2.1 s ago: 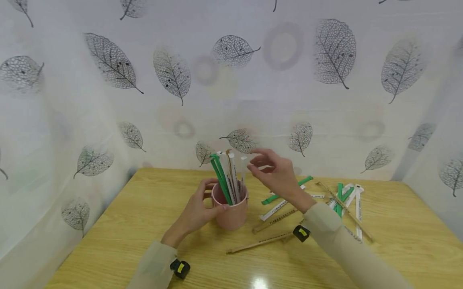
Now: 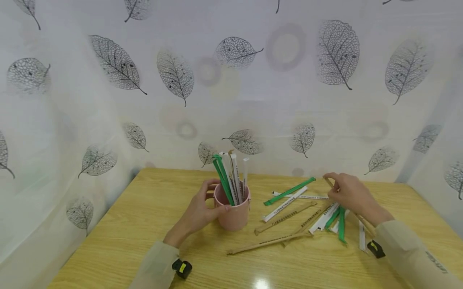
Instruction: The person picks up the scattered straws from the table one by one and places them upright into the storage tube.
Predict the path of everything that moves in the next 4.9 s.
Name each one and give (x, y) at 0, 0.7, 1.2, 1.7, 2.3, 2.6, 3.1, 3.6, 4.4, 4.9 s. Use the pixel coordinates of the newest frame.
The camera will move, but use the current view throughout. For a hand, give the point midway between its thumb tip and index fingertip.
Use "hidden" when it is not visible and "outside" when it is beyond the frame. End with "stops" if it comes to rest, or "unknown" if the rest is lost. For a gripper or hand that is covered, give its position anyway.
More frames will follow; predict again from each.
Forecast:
thin brown wrapped straw: (350, 208) (334, 185) (309, 170) (278, 163) (255, 163) (250, 176) (247, 186) stops
right hand: (327, 185) (326, 161) (312, 148) (284, 141) (263, 142) (257, 152) (251, 165) (249, 171) (298, 221) (300, 236)

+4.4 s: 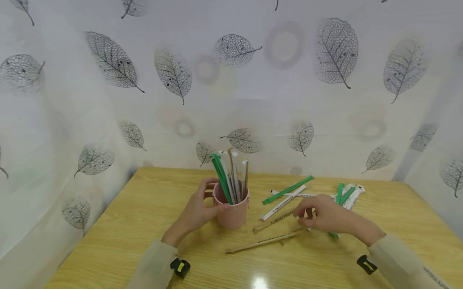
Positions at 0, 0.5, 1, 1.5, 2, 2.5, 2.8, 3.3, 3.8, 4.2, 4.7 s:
brown wrapped straw: (266, 241) (266, 241) (281, 231) (297, 208) (318, 196) (290, 177) (272, 168) (254, 163) (247, 179) (246, 187) (245, 188)
right hand: (297, 220) (299, 235) (313, 221) (328, 200) (330, 168) (298, 148) (283, 138) (267, 134) (253, 154) (250, 167) (250, 169)

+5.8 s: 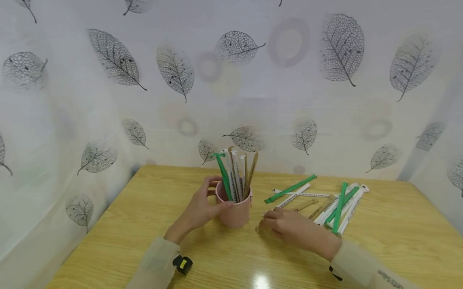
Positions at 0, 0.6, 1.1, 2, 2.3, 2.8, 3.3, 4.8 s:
brown wrapped straw: (290, 213) (293, 218) (298, 203) (281, 165) (271, 156) (254, 157) (248, 174) (247, 176)
right hand: (266, 230) (265, 229) (275, 192) (285, 139) (277, 127) (259, 127) (249, 149) (274, 202)

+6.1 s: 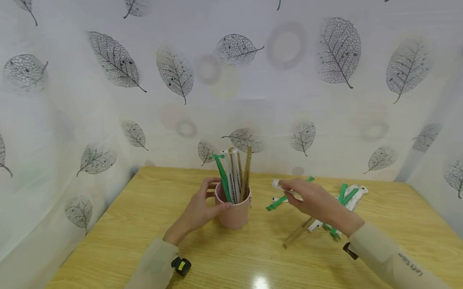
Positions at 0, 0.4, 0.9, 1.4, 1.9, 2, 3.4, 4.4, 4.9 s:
white wrapped straw: (297, 197) (299, 181) (294, 169) (272, 154) (249, 159) (247, 167) (248, 186) stops
green wrapped straw: (342, 197) (342, 197) (342, 197) (342, 197) (342, 197) (342, 197) (342, 197) (338, 210) (334, 216)
right hand: (282, 192) (292, 168) (296, 152) (278, 132) (255, 138) (252, 143) (258, 170) (342, 186) (331, 189)

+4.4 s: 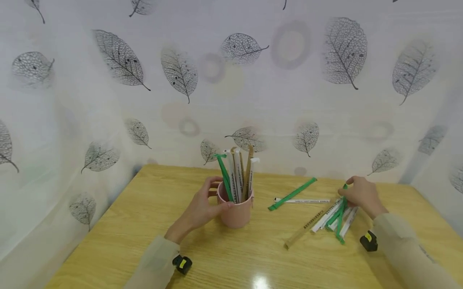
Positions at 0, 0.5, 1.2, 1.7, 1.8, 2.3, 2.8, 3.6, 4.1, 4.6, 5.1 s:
green wrapped straw: (341, 212) (337, 218) (355, 209) (345, 193) (340, 192) (320, 185) (294, 174) (260, 167) (253, 180) (250, 189) (250, 188)
right hand: (346, 188) (334, 190) (342, 178) (341, 159) (339, 158) (322, 159) (300, 148) (266, 144) (254, 158) (250, 175) (254, 172)

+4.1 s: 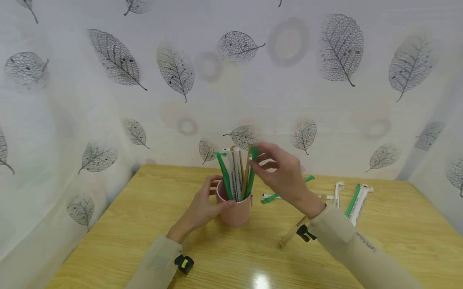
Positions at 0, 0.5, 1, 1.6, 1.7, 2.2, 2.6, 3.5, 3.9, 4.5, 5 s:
white wrapped straw: (334, 223) (334, 223) (334, 223) (334, 223) (334, 223) (337, 223) (338, 225) hidden (314, 191) (293, 171) (270, 163)
right hand: (252, 156) (248, 173) (252, 171) (329, 180) unknown

